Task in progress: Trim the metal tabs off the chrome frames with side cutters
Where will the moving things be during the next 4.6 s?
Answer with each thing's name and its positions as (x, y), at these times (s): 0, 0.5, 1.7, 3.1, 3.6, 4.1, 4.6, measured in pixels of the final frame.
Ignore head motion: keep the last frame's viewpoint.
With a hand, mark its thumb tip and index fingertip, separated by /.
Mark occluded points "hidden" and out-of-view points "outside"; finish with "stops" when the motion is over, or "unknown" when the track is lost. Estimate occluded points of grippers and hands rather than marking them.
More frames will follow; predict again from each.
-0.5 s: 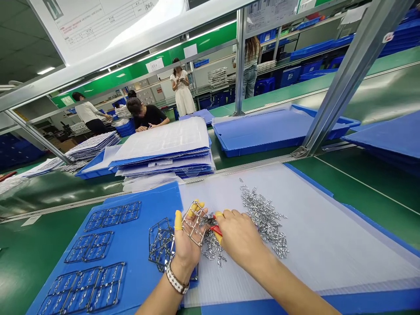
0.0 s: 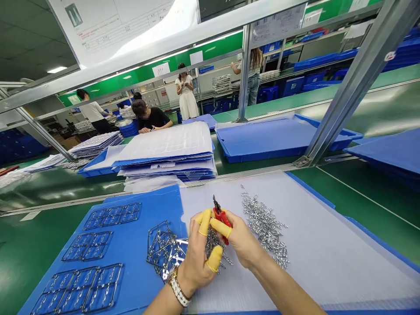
red-handled side cutters: (221, 219) (217, 236) (206, 232) (217, 228) (222, 237) (219, 235) (216, 236)
chrome frame: (210, 238) (204, 215) (197, 228) (202, 233) (200, 231) stops
left hand: (221, 248)/(211, 213) (183, 215)/(182, 199) (185, 211)/(200, 205) (190, 213)/(208, 209) (185, 210)/(205, 208) (183, 212)/(202, 207) (185, 214)/(201, 208)
right hand: (211, 217)/(216, 220) (214, 233)/(206, 226) (205, 235)/(208, 228) (216, 229)/(219, 223) (223, 238)/(226, 233) (220, 236)/(223, 234) (220, 237)/(221, 233)

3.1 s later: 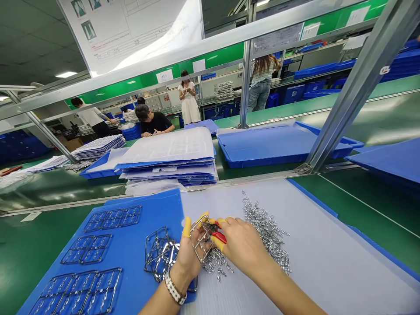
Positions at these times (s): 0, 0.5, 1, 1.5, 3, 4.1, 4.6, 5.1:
red-handled side cutters: (217, 234) (222, 243) (219, 241) (217, 242) (211, 250) (226, 249) (231, 251) (236, 252)
chrome frame: (203, 239) (201, 236) (200, 236) (200, 235) (195, 232) (198, 236) (164, 250) hidden
left hand: (190, 217)/(208, 214) (186, 215)/(206, 213) (184, 216)/(202, 212) (186, 219)/(202, 213) (180, 215)/(197, 210) (183, 217)/(200, 212) (172, 247)/(169, 223) (139, 225)/(141, 203)
right hand: (216, 234)/(219, 229) (223, 244)/(227, 239) (221, 242)/(224, 240) (220, 243)/(222, 239) (215, 253)/(213, 241) (228, 253)/(227, 242) unknown

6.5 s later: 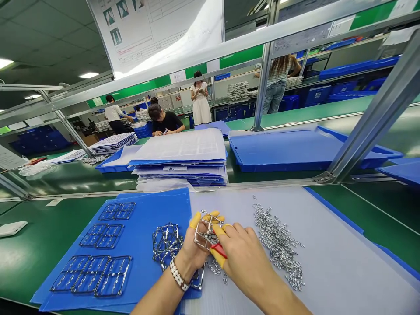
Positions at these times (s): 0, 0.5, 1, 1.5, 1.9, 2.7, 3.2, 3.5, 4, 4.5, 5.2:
red-handled side cutters: (217, 247) (216, 248) (225, 238) (227, 238) (226, 238) (232, 242) (232, 243) (230, 257) (229, 256) (233, 227) (213, 246)
chrome frame: (207, 232) (209, 235) (213, 241) (213, 243) (213, 243) (214, 241) (215, 241) (213, 236) (212, 236) (220, 243) (202, 229)
left hand: (202, 212)/(220, 214) (204, 215)/(219, 217) (207, 218)/(223, 223) (208, 219)/(222, 227) (207, 219)/(223, 225) (207, 218)/(227, 223) (207, 218)/(227, 223) (205, 215)/(224, 218) (203, 215)/(222, 217) (231, 252)/(223, 217) (188, 212)/(205, 206)
right hand: (218, 244)/(215, 233) (226, 247)/(220, 240) (230, 237)/(223, 225) (231, 238)/(225, 228) (233, 237)/(226, 230) (237, 243)/(236, 238) (242, 244)/(238, 239) (233, 256)/(233, 246) (238, 254)/(232, 247) (221, 229)/(222, 227) (214, 247)/(209, 235)

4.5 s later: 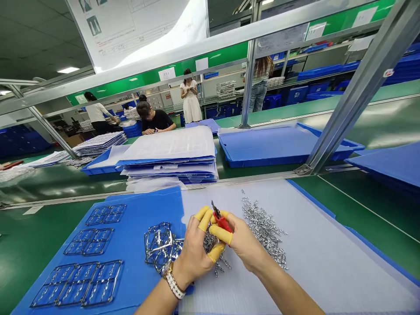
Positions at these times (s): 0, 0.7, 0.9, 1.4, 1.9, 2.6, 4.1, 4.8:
red-handled side cutters: (222, 221) (204, 241) (207, 235) (205, 234) (207, 235) (215, 227) (213, 244) (217, 246)
chrome frame: (210, 238) (194, 226) (195, 228) (197, 229) (199, 230) (201, 233) (198, 229) (199, 230)
left hand: (220, 245)/(213, 212) (179, 209)/(195, 202) (182, 211)/(196, 204) (188, 213)/(200, 207) (190, 214)/(201, 206) (190, 213)/(207, 210) (183, 211)/(201, 208) (184, 213)/(201, 209)
right hand: (211, 224)/(212, 222) (205, 242)/(200, 231) (207, 235)/(207, 226) (206, 235)/(207, 228) (207, 236)/(209, 230) (216, 227)/(219, 222) (216, 245)/(218, 242) (222, 246)/(220, 242)

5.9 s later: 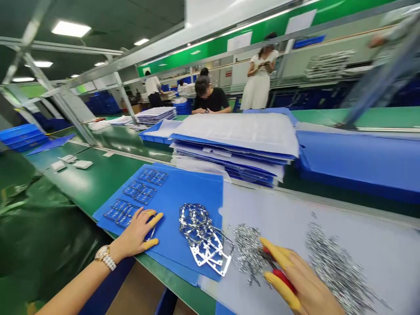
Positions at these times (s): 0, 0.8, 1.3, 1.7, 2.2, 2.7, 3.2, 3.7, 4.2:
red-handled side cutters: (278, 271) (262, 261) (250, 253) (257, 258) (264, 248) (262, 250) (281, 255) (273, 251) (275, 263)
chrome frame: (143, 227) (252, 237) (247, 234) (250, 238) (251, 244) (250, 245) (254, 241) (254, 241) (251, 238)
left hand: (155, 242)/(162, 217) (241, 201)/(273, 219) (238, 198)/(264, 216) (240, 202)/(268, 219) (247, 209)/(270, 229) (245, 209)/(265, 228) (246, 209)/(271, 224) (246, 210)/(270, 228) (243, 208)/(268, 222)
right hand: (271, 277)/(263, 244) (264, 260)/(261, 248) (269, 258)/(260, 253) (262, 259)/(262, 253) (268, 245)/(268, 241) (277, 252)/(272, 251) (284, 253)/(283, 242) (290, 256)/(280, 250) (283, 265)/(280, 250)

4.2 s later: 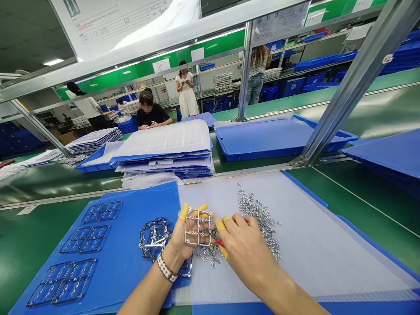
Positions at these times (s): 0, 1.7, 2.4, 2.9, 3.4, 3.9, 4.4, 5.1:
red-handled side cutters: (219, 238) hidden (203, 228) (203, 227) (216, 224) (217, 224) (218, 231) (214, 239)
chrome frame: (198, 227) (188, 216) (193, 221) (196, 221) (202, 229) (202, 229) (199, 226) (195, 222)
left hand: (188, 205)/(208, 207) (172, 204)/(192, 199) (183, 205)/(199, 201) (184, 207)/(198, 202) (189, 209)/(208, 206) (188, 210)/(207, 207) (183, 207)/(204, 205) (177, 206)/(196, 202)

